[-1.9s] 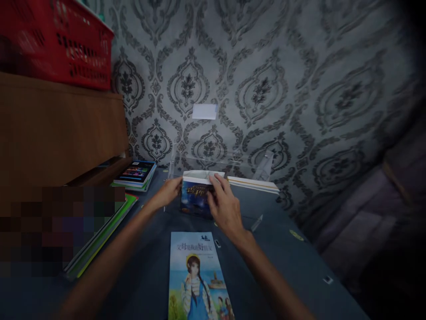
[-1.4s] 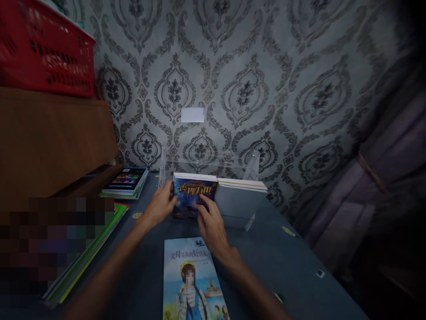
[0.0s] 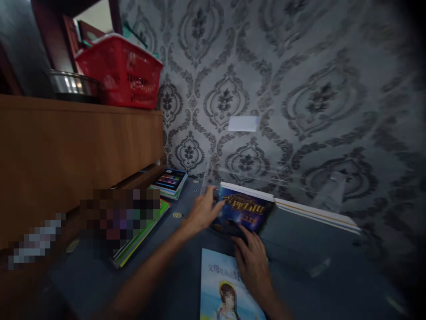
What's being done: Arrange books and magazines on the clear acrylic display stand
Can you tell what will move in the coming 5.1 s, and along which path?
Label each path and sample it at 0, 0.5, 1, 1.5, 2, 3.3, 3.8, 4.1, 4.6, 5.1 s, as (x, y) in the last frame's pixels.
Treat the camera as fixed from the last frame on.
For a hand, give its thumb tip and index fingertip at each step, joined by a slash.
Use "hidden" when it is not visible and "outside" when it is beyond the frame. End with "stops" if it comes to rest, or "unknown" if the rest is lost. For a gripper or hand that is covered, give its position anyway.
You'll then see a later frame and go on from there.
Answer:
white book with gray lines: hidden hidden hidden hidden hidden hidden (237, 185) (235, 184) (236, 185) (244, 178)
left hand: (221, 202)/(217, 190) (216, 207)/(216, 196) (216, 208)/(217, 198) (215, 207)/(218, 200) (214, 207)/(217, 203) (214, 207)/(217, 201) (215, 208)/(216, 201) (215, 205)/(214, 197) (215, 205)/(217, 199) (215, 207)/(217, 200)
right hand: (237, 245)/(229, 238) (232, 242)/(228, 236) (250, 192)/(246, 193) (245, 188)/(247, 197) (241, 192)/(245, 193) (242, 193)/(247, 198) (241, 188)/(245, 192) (241, 186)/(242, 187) (244, 185)/(246, 193) (250, 175)/(257, 179)

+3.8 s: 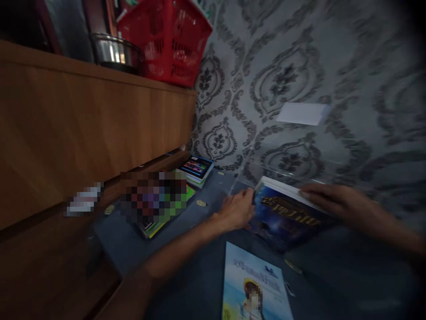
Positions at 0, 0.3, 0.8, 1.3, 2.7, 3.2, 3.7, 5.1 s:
white book with gray lines: (286, 188) (281, 185) (287, 187) (303, 181) (303, 181) (295, 180) (310, 180) (310, 180)
left hand: (251, 206)/(252, 199) (253, 204)/(252, 194) (251, 204)/(255, 198) (252, 205)/(253, 199) (247, 199)/(246, 185) (236, 198)/(247, 188) (255, 210)/(257, 195) (227, 260)/(231, 249)
right hand: (294, 192)/(294, 197) (292, 190)/(290, 190) (301, 189)/(299, 199) (319, 179)/(323, 186) (314, 175)/(317, 183) (307, 173)/(303, 168) (340, 174)/(336, 164) (246, 283)/(257, 261)

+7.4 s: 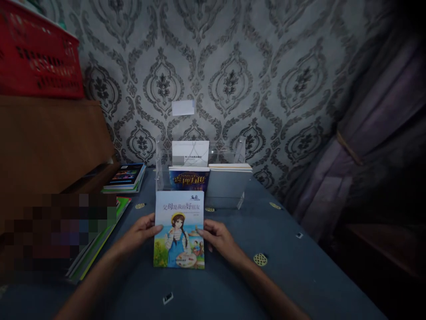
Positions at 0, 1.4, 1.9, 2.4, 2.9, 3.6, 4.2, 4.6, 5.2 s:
light blue book with girl on cover: (180, 229) (183, 168) (187, 176) (188, 176) (189, 180) (190, 184) (188, 183) (191, 184) (192, 184)
left hand: (166, 228)/(173, 220) (170, 174)/(170, 167) (174, 179)/(176, 176) (174, 179)/(175, 179) (174, 183)/(174, 185) (174, 186)/(173, 177) (173, 179)/(171, 163) (177, 184)/(174, 181) (179, 185)/(177, 186)
right hand: (197, 231)/(191, 232) (200, 183)/(197, 179) (204, 183)/(205, 183) (205, 182)/(204, 179) (205, 182)/(206, 180) (208, 176)/(207, 165) (208, 176)/(202, 168) (216, 170)/(215, 158) (209, 171)/(209, 164)

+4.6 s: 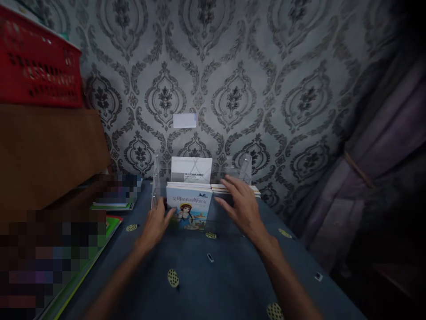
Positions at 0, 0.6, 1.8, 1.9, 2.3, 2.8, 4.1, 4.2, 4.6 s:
left hand: (172, 206)/(169, 202) (174, 207)/(172, 208) (173, 212)/(169, 196) (172, 213)/(169, 195) (151, 228)/(155, 215) (102, 203)/(102, 195) (112, 196)/(112, 197) (112, 199)/(113, 198) (77, 232)/(69, 224)
right hand: (218, 194)/(217, 179) (209, 193)/(209, 185) (204, 194)/(203, 185) (204, 194)/(203, 185) (196, 174)/(198, 169) (141, 263)/(136, 264) (139, 263)/(136, 265) (134, 252)/(133, 255) (109, 213)/(119, 212)

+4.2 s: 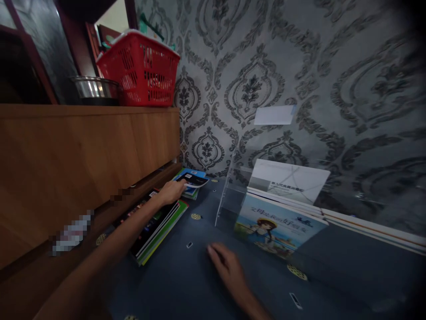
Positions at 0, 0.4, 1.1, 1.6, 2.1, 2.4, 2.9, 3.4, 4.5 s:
red and black book with Great Wall cover: (153, 224) (153, 224) (146, 222) (161, 242) (189, 291) (188, 286) (200, 297) (202, 305) (207, 310)
left hand: (187, 187)/(186, 186) (162, 204)/(157, 196) (144, 213)/(142, 203) (158, 235)/(156, 219) outside/(194, 263) outside/(205, 288) (173, 291)/(179, 260) (201, 259)/(196, 265) (191, 266)/(193, 242)
right hand: (206, 245)/(203, 245) (184, 199)/(191, 200) (163, 219)/(169, 220) (166, 239)/(171, 239) (200, 269)/(201, 264) (217, 279)/(201, 268) (225, 278)/(220, 257) (249, 277)/(235, 275) (206, 271)/(203, 246)

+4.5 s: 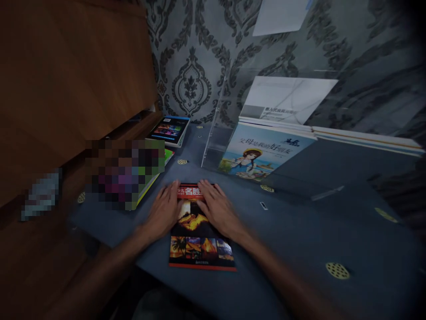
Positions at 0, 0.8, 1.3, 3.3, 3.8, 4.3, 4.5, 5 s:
white book with gray lines: (288, 100) (288, 100) (288, 100) (288, 100) (281, 102) (271, 100) (261, 102) (253, 106)
red and black book with Great Wall cover: (198, 227) (198, 227) (200, 227) (193, 200) (194, 203) (193, 202) (194, 203) hidden
left hand: (182, 201)/(182, 182) (220, 280)/(221, 240) (191, 225)/(184, 197) (170, 185)/(175, 188) stops
right hand: (196, 202)/(192, 184) (208, 201)/(203, 188) (205, 245)/(200, 222) (324, 74)/(376, 40) (296, 96)/(304, 99) (290, 96)/(295, 98) (278, 96)/(290, 103) (275, 95)/(280, 104)

